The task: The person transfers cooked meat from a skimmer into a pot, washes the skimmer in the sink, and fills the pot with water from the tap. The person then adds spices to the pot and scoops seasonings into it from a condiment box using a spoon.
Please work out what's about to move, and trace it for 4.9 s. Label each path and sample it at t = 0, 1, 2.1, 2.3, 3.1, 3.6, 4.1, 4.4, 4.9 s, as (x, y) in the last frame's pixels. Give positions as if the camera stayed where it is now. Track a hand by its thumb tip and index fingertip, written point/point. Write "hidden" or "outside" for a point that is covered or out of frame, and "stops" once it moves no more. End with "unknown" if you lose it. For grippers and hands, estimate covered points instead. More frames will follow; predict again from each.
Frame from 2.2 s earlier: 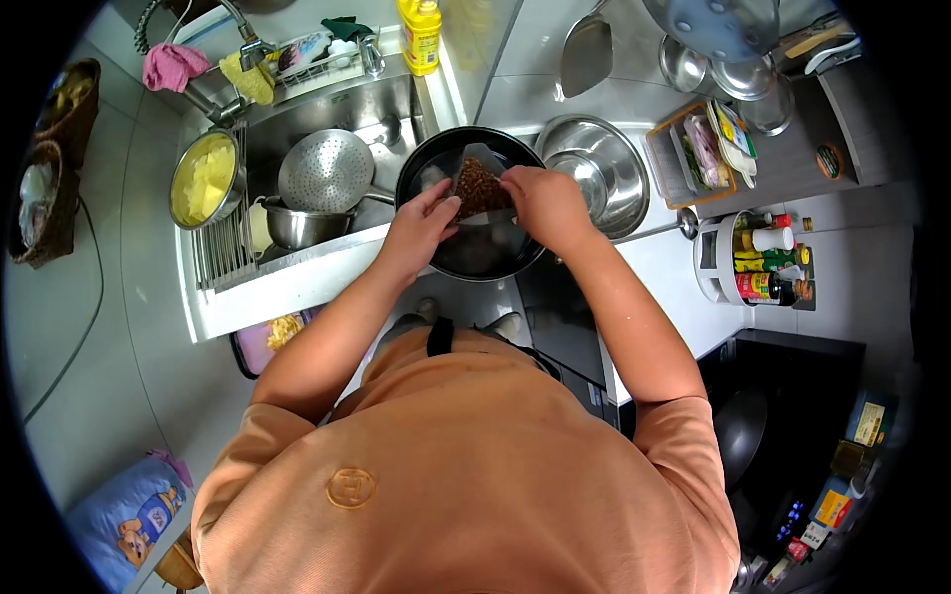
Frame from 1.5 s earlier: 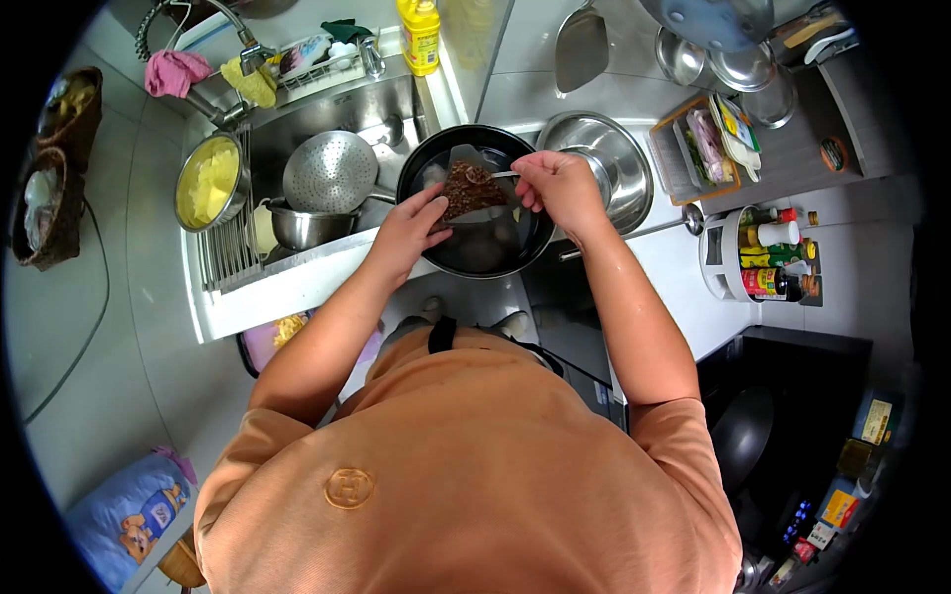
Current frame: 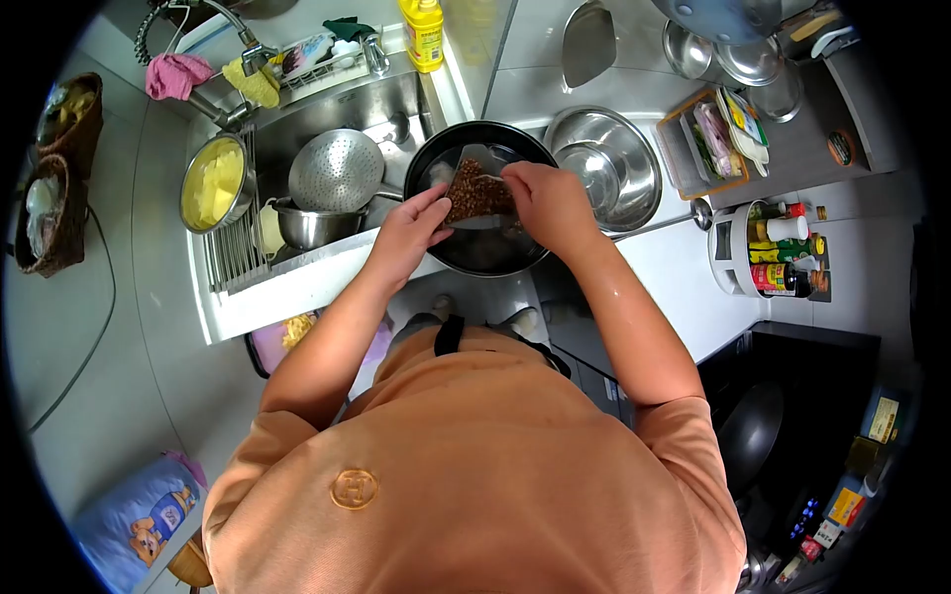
triangular spice drawer of red-brown peppercorns: (477, 190) (428, 171) (692, 223) (729, 266) (729, 308) (733, 287) stops
small white peppercorn spoon: (493, 178) (530, 182) (699, 209) (737, 257) (736, 302) hidden hidden hidden hidden
left hand: (444, 201)/(447, 187) (391, 186)/(398, 178) (677, 219)/(668, 208) (720, 262)/(712, 247) (755, 280)/(760, 278) (753, 276)/(754, 278) (751, 274)/(753, 277) stops
right hand: (516, 178)/(508, 173) (553, 195)/(541, 180) (716, 254)/(712, 245) (738, 293)/(725, 291) (728, 318)/(723, 317) (730, 292)/(726, 290) (732, 296)/(727, 292) (733, 296)/(728, 292) (725, 297)/(719, 292)

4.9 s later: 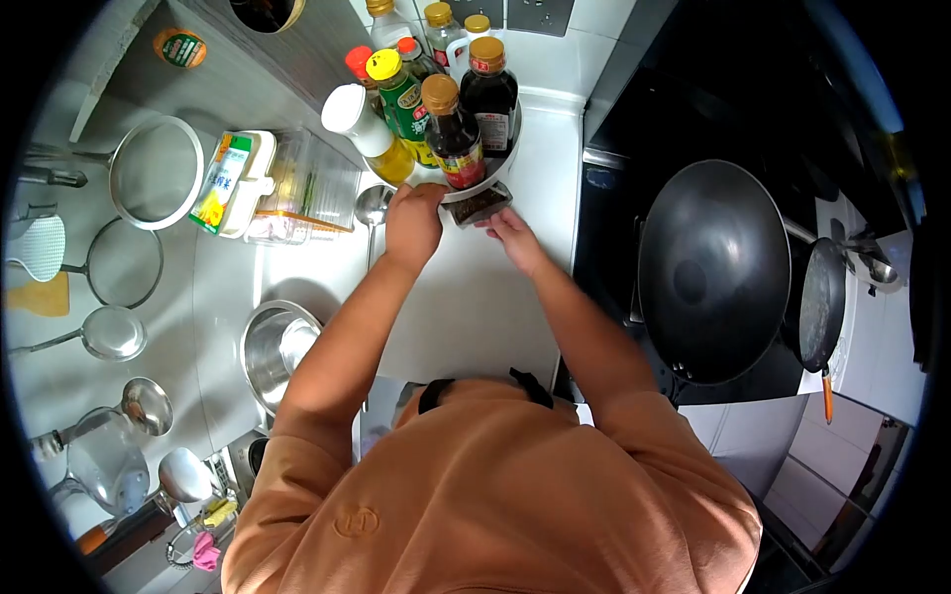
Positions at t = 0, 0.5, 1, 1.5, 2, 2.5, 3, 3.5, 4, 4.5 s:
left hand: (431, 205)/(445, 193) (432, 201)/(442, 193) (404, 204)/(420, 190) (453, 217)/(455, 196) (455, 212)/(458, 194) (449, 198)/(452, 192) (394, 193)/(397, 185) (446, 214)/(450, 199) (445, 200)/(446, 193) (440, 199)/(439, 194)
right hand: (490, 213)/(481, 218) (477, 203)/(471, 209) (514, 185)/(510, 189) (501, 184)/(497, 189) (513, 207)/(514, 212) (494, 184)/(492, 192) (517, 189)/(510, 187) (496, 193)/(493, 196) (495, 190)/(492, 197) (499, 199)/(494, 204)

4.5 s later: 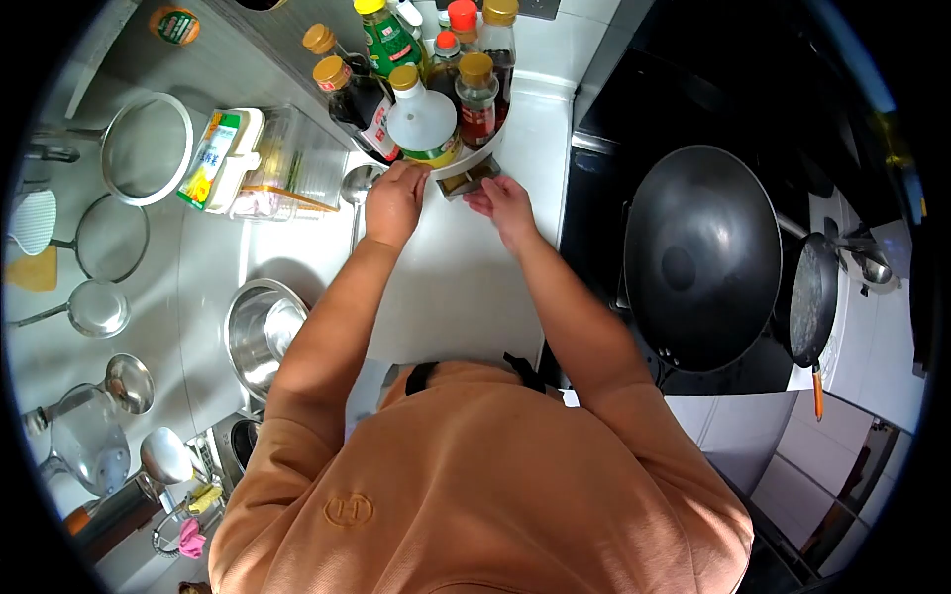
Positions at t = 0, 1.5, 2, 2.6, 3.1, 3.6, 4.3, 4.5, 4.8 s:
triangular spice drawer of orange-brown bits: hidden (489, 164) (486, 182) (413, 265) (252, 418) (267, 499) (304, 522) (304, 521) (295, 524)
small white spice spoon: hidden hidden hidden (405, 265) (260, 404) hidden hidden hidden (288, 536)
left hand: (426, 175)/(425, 171) (430, 181)/(431, 172) (408, 174)/(407, 169) (391, 302)/(392, 278) (273, 435)/(268, 412) (282, 520)/(282, 498) (299, 534)/(297, 513) (298, 533)/(296, 513) (286, 536)/(287, 517)
right hand: (485, 179)/(481, 184) (499, 167)/(494, 172) (499, 183)/(502, 189) (433, 277)/(436, 274) (259, 429)/(258, 424) (282, 505)/(281, 497) (296, 524)/(295, 517) (294, 521)/(294, 514) (283, 533)/(282, 528)

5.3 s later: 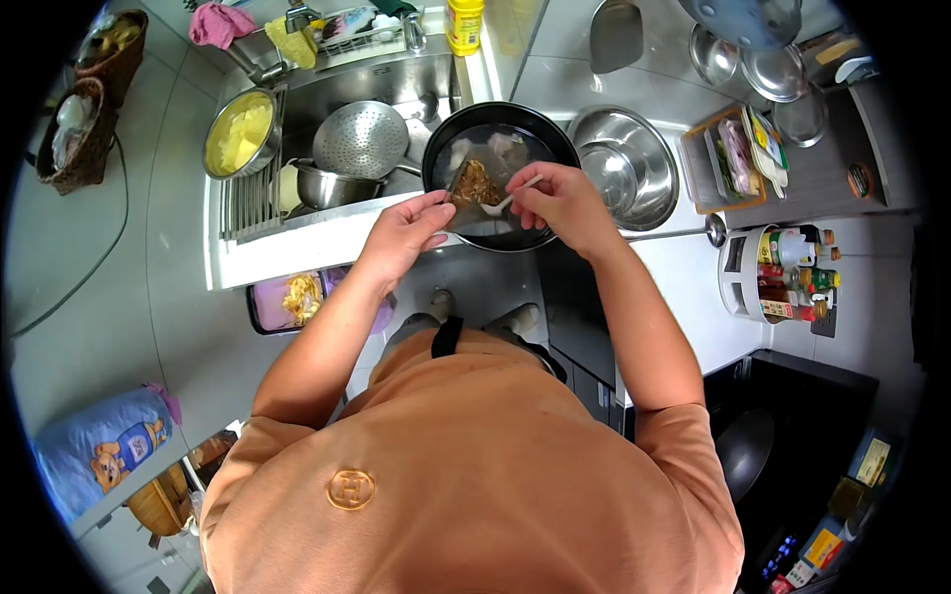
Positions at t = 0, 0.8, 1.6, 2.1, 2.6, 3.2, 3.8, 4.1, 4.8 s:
triangular spice drawer of orange-brown bits: (480, 196) (476, 209) (493, 207) (440, 186) (412, 173) (503, 162) (740, 283) (739, 332) (740, 307)
small white spice spoon: (505, 200) (482, 192) (504, 178) (549, 169) (526, 161) (503, 175) (747, 276) hidden hidden
left hand: (445, 207)/(447, 199) (454, 214)/(453, 204) (467, 205)/(468, 202) (401, 197)/(410, 200) (373, 190)/(384, 193) (463, 176)/(475, 181) (720, 282)/(711, 265) (749, 309)/(754, 296) (760, 297)/(765, 298)
right hand: (519, 193)/(512, 195) (493, 183)/(486, 193) (524, 180)/(514, 177) (568, 178)/(556, 171) (537, 197)/(529, 181) (526, 191)/(540, 156) (736, 305)/(729, 303) (733, 339)/(727, 339) (736, 305)/(734, 302)

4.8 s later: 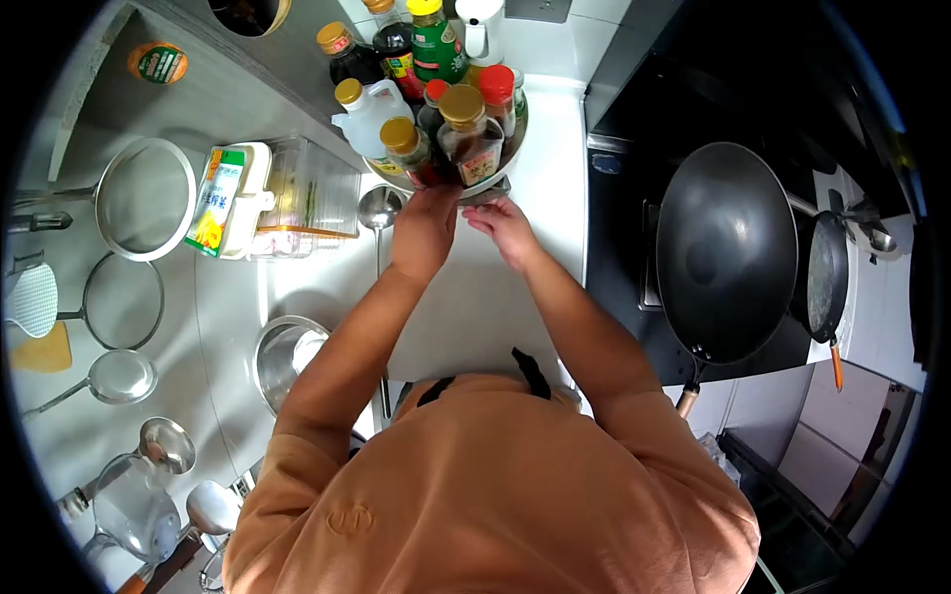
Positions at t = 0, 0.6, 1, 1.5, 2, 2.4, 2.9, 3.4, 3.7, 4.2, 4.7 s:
triangular spice drawer of brown powder: hidden hidden (477, 197) (490, 214) (482, 196) hidden hidden hidden hidden hidden hidden
left hand: (453, 204)/(456, 191) (437, 201)/(436, 195) (427, 217)/(427, 203) (451, 199)/(448, 196) (447, 199)/(443, 196) (441, 198)/(437, 195) (424, 207)/(421, 196) (424, 200)/(419, 195) (423, 203)/(420, 195) (430, 240)/(419, 196) (488, 366)/(465, 338)
right hand: (480, 205)/(476, 203) (503, 201)/(496, 199) (500, 190)/(493, 183) (498, 227)/(498, 226) (487, 201)/(483, 198) (486, 195)/(482, 193) (504, 190)/(500, 185) (507, 204)/(503, 205) (496, 185)/(493, 188) (492, 189)/(505, 201) (539, 329)/(543, 334)

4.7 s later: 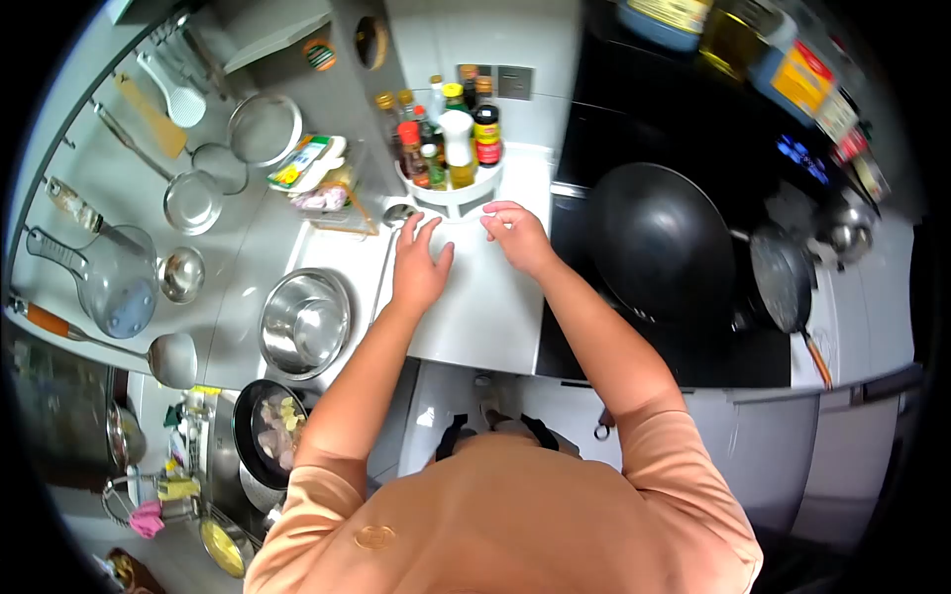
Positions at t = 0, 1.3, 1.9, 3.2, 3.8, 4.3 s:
clear condiment box with green-rimmed lid: (868, 178) (868, 178) (870, 177) (769, 419) outside (332, 561)
left hand: (451, 250)/(439, 223) (892, 309)/(896, 286) (871, 148)/(849, 138) (751, 475)/(758, 469) outside outside
right hand: (486, 225)/(490, 239) (901, 318)/(902, 307) (892, 187)/(888, 185) (823, 397)/(791, 380) outside (333, 577)/(315, 564)

